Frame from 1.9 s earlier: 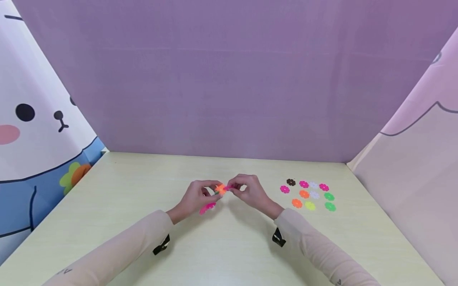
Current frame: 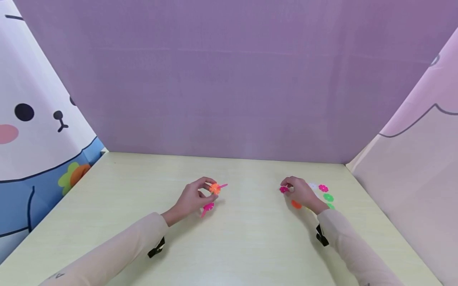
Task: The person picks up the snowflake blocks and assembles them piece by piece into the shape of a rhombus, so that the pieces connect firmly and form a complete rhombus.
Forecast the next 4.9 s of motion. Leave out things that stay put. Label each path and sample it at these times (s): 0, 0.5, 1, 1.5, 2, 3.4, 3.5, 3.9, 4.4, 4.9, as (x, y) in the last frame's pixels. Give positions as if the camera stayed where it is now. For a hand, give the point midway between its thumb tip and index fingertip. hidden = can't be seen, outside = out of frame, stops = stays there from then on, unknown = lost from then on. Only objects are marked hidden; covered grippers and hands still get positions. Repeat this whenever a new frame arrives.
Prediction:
pink snowflake block: (284, 189) (284, 189) (284, 189) (282, 186) (269, 183) (232, 179) stops
right hand: (282, 190) (283, 190) (284, 189) (282, 185) (269, 182) (233, 177) (232, 177) (231, 178) stops

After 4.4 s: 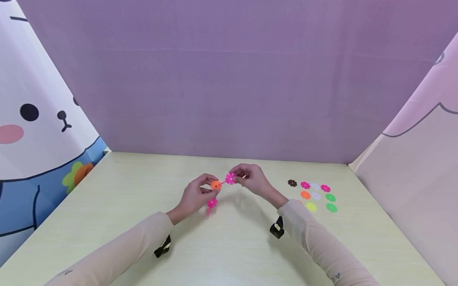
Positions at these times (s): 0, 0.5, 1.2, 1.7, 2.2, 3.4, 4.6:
right hand: (230, 177) (229, 176) (229, 177) (229, 177) (228, 176) (282, 190) (298, 204)

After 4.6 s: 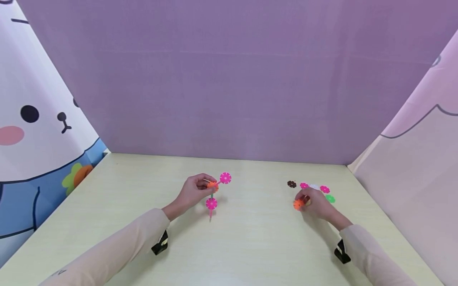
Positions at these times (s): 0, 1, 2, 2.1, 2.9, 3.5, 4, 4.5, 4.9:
orange snowflake block: (298, 204) (279, 191) (245, 171) (243, 171) (235, 172) stops
right hand: (298, 205) (279, 190) (246, 170) (244, 170) (236, 171) (235, 171) stops

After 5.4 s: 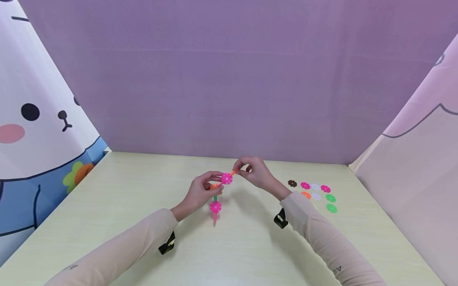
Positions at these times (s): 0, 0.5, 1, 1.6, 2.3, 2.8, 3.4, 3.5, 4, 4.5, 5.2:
right hand: (233, 172) (232, 174) (231, 176) (231, 177) (232, 178) (232, 177) (231, 177) (231, 177) (231, 180) (231, 180) (257, 177)

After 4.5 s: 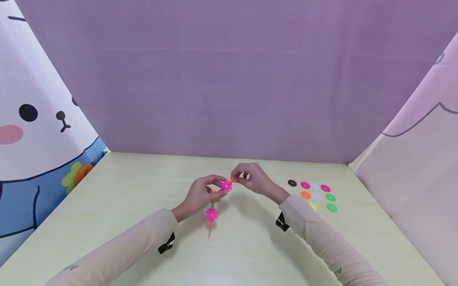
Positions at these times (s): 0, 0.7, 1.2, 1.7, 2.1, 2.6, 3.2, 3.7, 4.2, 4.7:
pink snowflake block: (226, 186) (224, 182) (218, 180) (216, 180) (217, 180) (219, 180) stops
orange snowflake block: (231, 181) (229, 176) (225, 173) (221, 172) (223, 172) (224, 172) stops
brown snowflake block: (292, 183) (292, 183) (292, 183) (292, 183) (292, 183) (293, 183) (290, 179) (274, 174) (253, 168) (238, 162)
left hand: (225, 187) (223, 184) (218, 182) (215, 182) (217, 182) (218, 182) stops
right hand: (230, 180) (256, 177) (279, 178) (289, 182) (291, 184) (291, 182) (290, 176) (273, 171) (252, 166) (236, 159)

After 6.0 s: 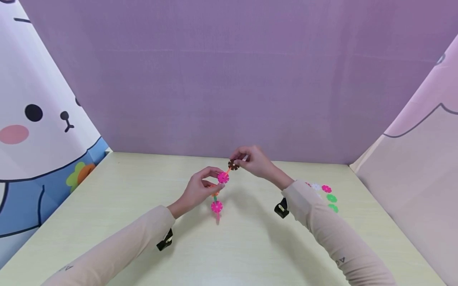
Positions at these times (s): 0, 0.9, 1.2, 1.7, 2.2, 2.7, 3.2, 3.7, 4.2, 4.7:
chain of joined snowflake blocks: (216, 194) (213, 192) (213, 192) (213, 191) (213, 192) (212, 192) stops
pink snowflake block: (223, 177) (221, 176) (221, 176) (221, 175) (221, 175) (219, 176) (216, 175) stops
orange snowflake block: (228, 170) (226, 170) (226, 171) (226, 171) (226, 171) (223, 171) (219, 170) (217, 170) stops
brown snowflake block: (233, 164) (230, 165) (230, 165) (230, 165) (229, 165) (228, 165) (224, 163) (220, 164) stops
left hand: (222, 180) (221, 176) (222, 176) (222, 176) (222, 177) (220, 176) (216, 175) (214, 176) stops
right hand: (231, 162) (228, 161) (227, 162) (228, 163) (226, 163) (242, 163) (274, 177) (299, 189) (306, 196) (306, 196)

